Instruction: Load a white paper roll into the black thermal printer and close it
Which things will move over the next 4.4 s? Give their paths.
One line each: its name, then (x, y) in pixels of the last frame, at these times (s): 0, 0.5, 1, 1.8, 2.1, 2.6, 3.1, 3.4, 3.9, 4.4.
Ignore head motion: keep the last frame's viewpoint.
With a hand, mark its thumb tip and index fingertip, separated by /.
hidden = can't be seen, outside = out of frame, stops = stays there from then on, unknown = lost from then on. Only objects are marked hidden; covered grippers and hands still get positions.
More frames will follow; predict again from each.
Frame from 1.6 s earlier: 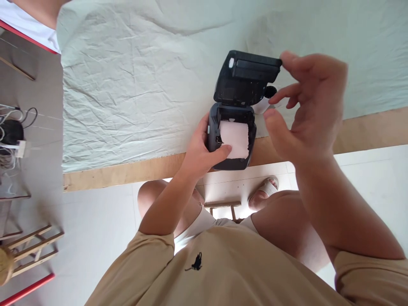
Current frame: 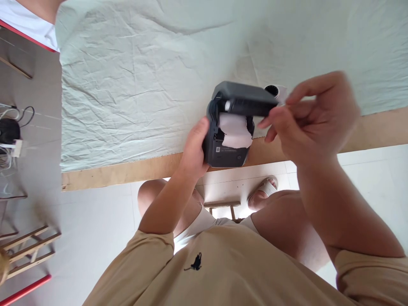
black thermal printer: (231, 128) (241, 122) (233, 118) (235, 118) (235, 114) (234, 116) (232, 128) (232, 134) stops
thick white paper roll with narrow core: (235, 128) (240, 134) (345, 69) (325, 74) stops
thin white paper roll with wide core: (272, 92) (272, 92) (272, 92) (281, 87) (247, 113) (233, 129) (234, 135) (237, 148) (234, 148) (232, 147)
left hand: (207, 108)/(222, 122) (228, 122)/(232, 127) (216, 113)/(224, 126) (220, 117)/(226, 124) (220, 114)/(225, 123) (211, 117)/(218, 108) (234, 138)/(216, 107) (233, 136)/(218, 108) (205, 110)/(222, 112) (208, 107)/(215, 130)
right hand: (259, 110)/(279, 111) (240, 136)/(233, 127) (283, 94)/(287, 85) (270, 104)/(279, 67) (252, 122)/(245, 109) (237, 134)/(231, 143) (283, 105)/(292, 68) (237, 132)/(235, 102) (234, 135)/(233, 104) (240, 141)/(241, 107)

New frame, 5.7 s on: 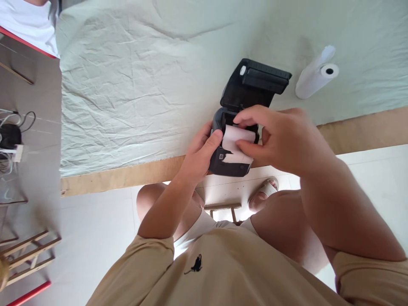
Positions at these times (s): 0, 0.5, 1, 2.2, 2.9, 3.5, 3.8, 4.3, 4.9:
black thermal printer: (238, 124) (234, 121) (233, 121) (233, 121) (231, 120) (231, 137) (230, 136) (229, 135) (232, 129)
thick white paper roll with narrow core: (317, 79) (317, 79) (319, 76) (336, 76) (224, 138) (233, 154) (227, 153) (229, 153) (230, 134)
thin white paper roll with wide core: (238, 140) (286, 94) (273, 98) stops
left hand: (226, 121)/(230, 126) (219, 117)/(224, 123) (219, 118)/(227, 121) (220, 117)/(226, 123) (231, 132)/(226, 124) (237, 142)/(220, 117) (230, 131)/(224, 119) (205, 112)/(222, 126) (214, 116)/(224, 127)
right hand: (242, 142)/(236, 131) (258, 107)/(271, 97) (302, 97)/(323, 55) (302, 88)/(349, 41) (234, 143)/(234, 148) (245, 131)/(242, 110) (234, 138)/(236, 107) (236, 138)/(234, 107) (262, 116)/(267, 118)

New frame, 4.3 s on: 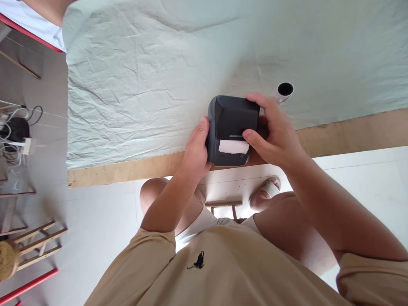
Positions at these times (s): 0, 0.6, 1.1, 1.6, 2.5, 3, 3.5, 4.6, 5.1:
black thermal printer: (233, 131) (236, 124) (244, 119) (238, 114) (237, 115) (238, 113) (236, 115) (233, 132) (232, 130)
thick white paper roll with narrow core: (233, 147) (237, 128) (242, 134) (334, 75) (329, 78) (325, 80) stops
thin white paper roll with wide core: (284, 93) (284, 93) (284, 93) (284, 93) (291, 87) (238, 122) (237, 132) (235, 146) (233, 145)
left hand: (209, 106)/(226, 122) (219, 110)/(228, 123) (229, 116)/(233, 120) (226, 115)/(227, 120) (224, 112)/(227, 120) (227, 116)/(228, 117) (239, 140)/(221, 105) (213, 109)/(226, 117) (209, 107)/(220, 119)
right hand: (240, 134)/(239, 102) (268, 110)/(274, 112) (244, 136)/(236, 119) (304, 90)/(314, 72) (272, 103)/(289, 61) (249, 119)/(238, 126) (275, 107)/(274, 86) (239, 133)/(237, 103) (243, 137)/(248, 111)

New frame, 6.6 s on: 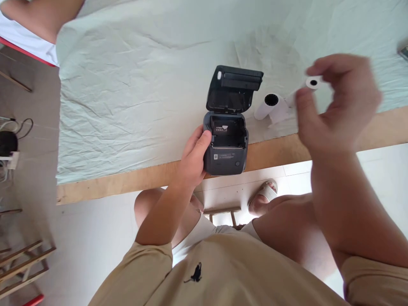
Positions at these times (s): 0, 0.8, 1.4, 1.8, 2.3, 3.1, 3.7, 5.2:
black thermal printer: (228, 127) (228, 126) (225, 125) (226, 135) (225, 141) (222, 138) (229, 126) (227, 125)
thick white paper roll with narrow core: (309, 88) (322, 76) (221, 141) (228, 145) (227, 155) (223, 152) (228, 141) (309, 90)
thin white paper roll with wide core: (268, 105) (268, 105) (268, 105) (268, 105) (268, 105) (268, 105) (268, 105) (261, 111)
left hand: (210, 122)/(219, 129) (214, 123)/(218, 131) (216, 132)/(210, 114) (232, 149)/(210, 114) (221, 131)/(219, 128) (196, 118)/(207, 134) (202, 120)/(217, 134) (211, 125)/(215, 128)
right hand: (293, 98)/(295, 74) (291, 109)/(323, 59) (228, 149)/(231, 159) (259, 116)/(266, 93) (229, 137)/(261, 142) (232, 151)/(258, 137) (234, 133)/(232, 132) (252, 124)/(250, 110)

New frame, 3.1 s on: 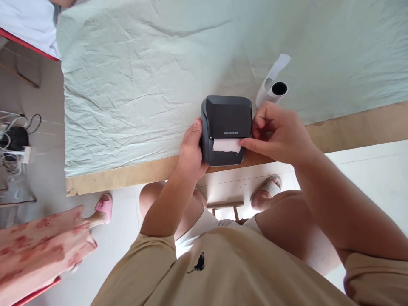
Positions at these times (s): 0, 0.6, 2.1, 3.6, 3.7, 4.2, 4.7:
black thermal printer: (227, 130) (234, 118) (232, 116) (232, 116) (233, 115) (231, 117) (229, 133)
thick white paper roll with narrow core: (227, 145) (233, 133) (318, 79) stops
thin white paper roll with wide core: (273, 94) (273, 94) (268, 102) (254, 107) (237, 118) (230, 133) (232, 146)
left hand: (199, 109)/(211, 126) (206, 111)/(222, 127) (216, 116)/(220, 120) (219, 120)/(220, 119) (221, 120)/(221, 118) (236, 142)/(217, 115) (235, 142)/(215, 111)
right hand: (237, 144)/(265, 130) (239, 126)/(237, 125) (258, 116)/(256, 101) (250, 118)/(260, 103) (246, 121)/(241, 124) (258, 119)/(250, 113) (246, 119)/(243, 96)

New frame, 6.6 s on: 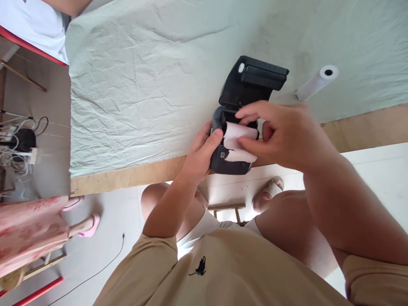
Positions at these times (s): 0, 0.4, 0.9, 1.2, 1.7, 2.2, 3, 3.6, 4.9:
black thermal printer: (238, 122) (232, 119) (232, 119) (233, 119) (232, 119) (233, 119) (231, 120) (233, 134) (231, 131)
thick white paper roll with narrow core: (317, 82) (317, 82) (317, 82) (317, 82) (316, 83) (335, 64) (225, 137) (234, 144) (231, 139)
thin white paper roll with wide core: (240, 136) (282, 93) (284, 94) (273, 99) (270, 102) stops
left hand: (227, 122)/(229, 129) (218, 117)/(226, 122) (218, 118)/(226, 123) (219, 118)/(225, 123) (220, 118)/(226, 123) (221, 120)/(224, 124) (225, 132)/(221, 113) (229, 140)/(224, 114) (201, 109)/(221, 126)
right hand: (242, 138)/(235, 124) (263, 95)/(275, 90) (258, 101)/(272, 93) (256, 112)/(263, 91) (300, 100)/(311, 67) (289, 97)/(342, 34) (234, 150)/(238, 159) (268, 115)/(277, 102) unknown

